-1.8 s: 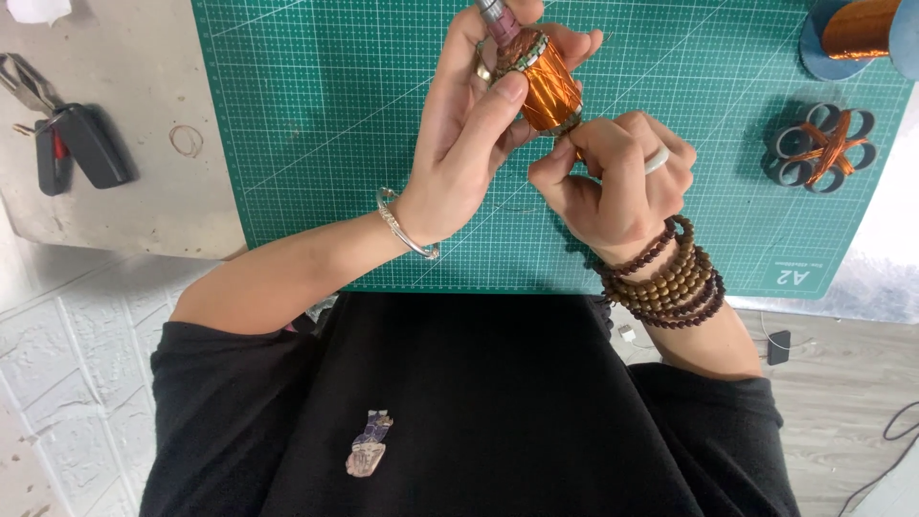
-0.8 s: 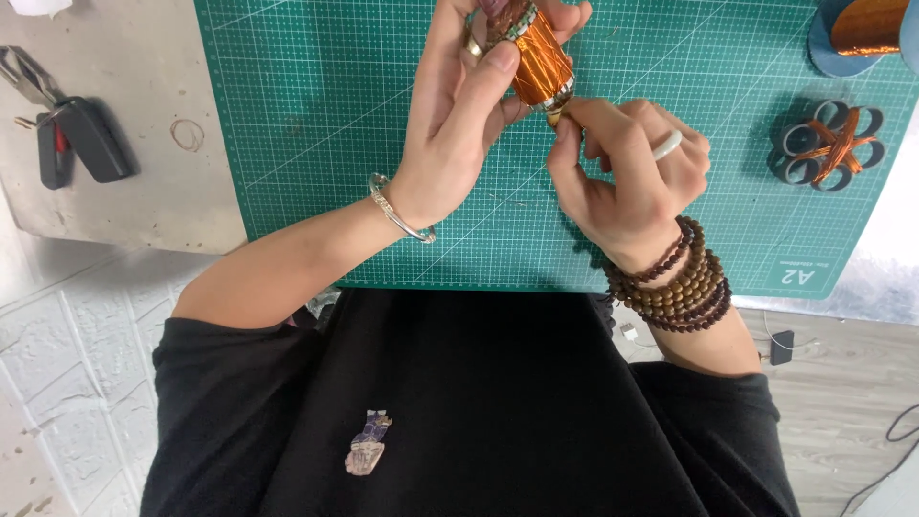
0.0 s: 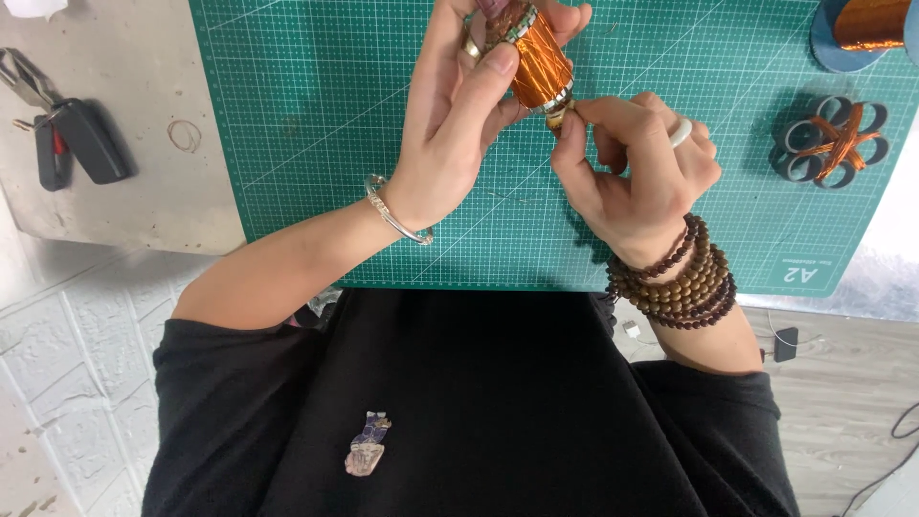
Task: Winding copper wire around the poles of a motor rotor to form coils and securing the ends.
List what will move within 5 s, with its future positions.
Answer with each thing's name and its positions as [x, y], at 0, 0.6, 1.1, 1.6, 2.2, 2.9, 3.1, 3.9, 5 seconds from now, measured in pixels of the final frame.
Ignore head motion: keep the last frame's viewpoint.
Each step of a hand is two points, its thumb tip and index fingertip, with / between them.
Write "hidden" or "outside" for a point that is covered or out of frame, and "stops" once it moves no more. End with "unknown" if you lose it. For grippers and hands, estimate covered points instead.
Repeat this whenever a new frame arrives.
copper-wound motor rotor: [534, 62] [521, 41] [485, 30] [459, 27] [459, 27] [459, 27] [459, 27] [459, 27] [476, 42]
thin copper wire strand: [514, 194] [523, 164] [506, 114] [492, 141] [460, 160] [452, 161] [465, 167] [507, 178] [508, 196]
left hand: [507, 55]/outside [494, 33]/outside [449, 6]/[446, 3] unknown
right hand: [578, 107]/[584, 110] [591, 113]/[598, 112] [591, 108]/[591, 113] [538, 132]/[546, 144] [475, 180]/[466, 182] [456, 173]/[452, 181] [508, 181]/[500, 185] [565, 140]/[567, 147] [558, 71]/[563, 74]

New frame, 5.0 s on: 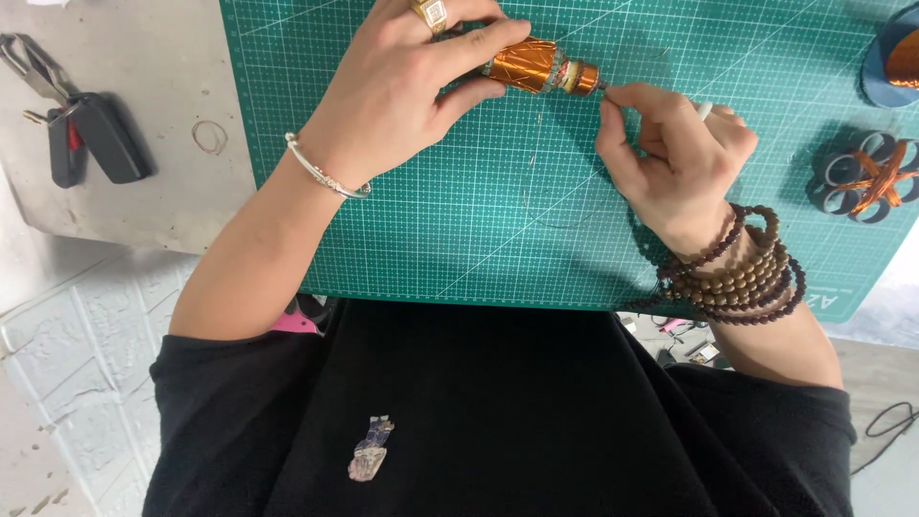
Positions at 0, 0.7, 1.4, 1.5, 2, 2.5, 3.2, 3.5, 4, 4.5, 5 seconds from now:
copper-wound motor rotor: [526, 65] [527, 66] [527, 66] [526, 64] [528, 67] [528, 70] [534, 78] [536, 88] stops
thin copper wire strand: [546, 221] [548, 224] [543, 226] [543, 226] [536, 226] [535, 228] [539, 233] [545, 238] [551, 240] stops
left hand: [502, 79]/[518, 29] [507, 81]/[523, 30] [505, 84]/[523, 31] [505, 82]/[521, 32] [505, 81]/[520, 31] [507, 86]/[523, 39] [514, 95]/[531, 47] [517, 103]/[534, 58] [516, 109]/[537, 65] stops
right hand: [608, 98]/[613, 101] [599, 104]/[603, 107] [588, 91]/[591, 90] [587, 90]/[588, 87] [590, 85]/[591, 87] [592, 79]/[587, 88] [595, 88]/[592, 94] [597, 89]/[598, 102] [593, 98]/[598, 102] stops

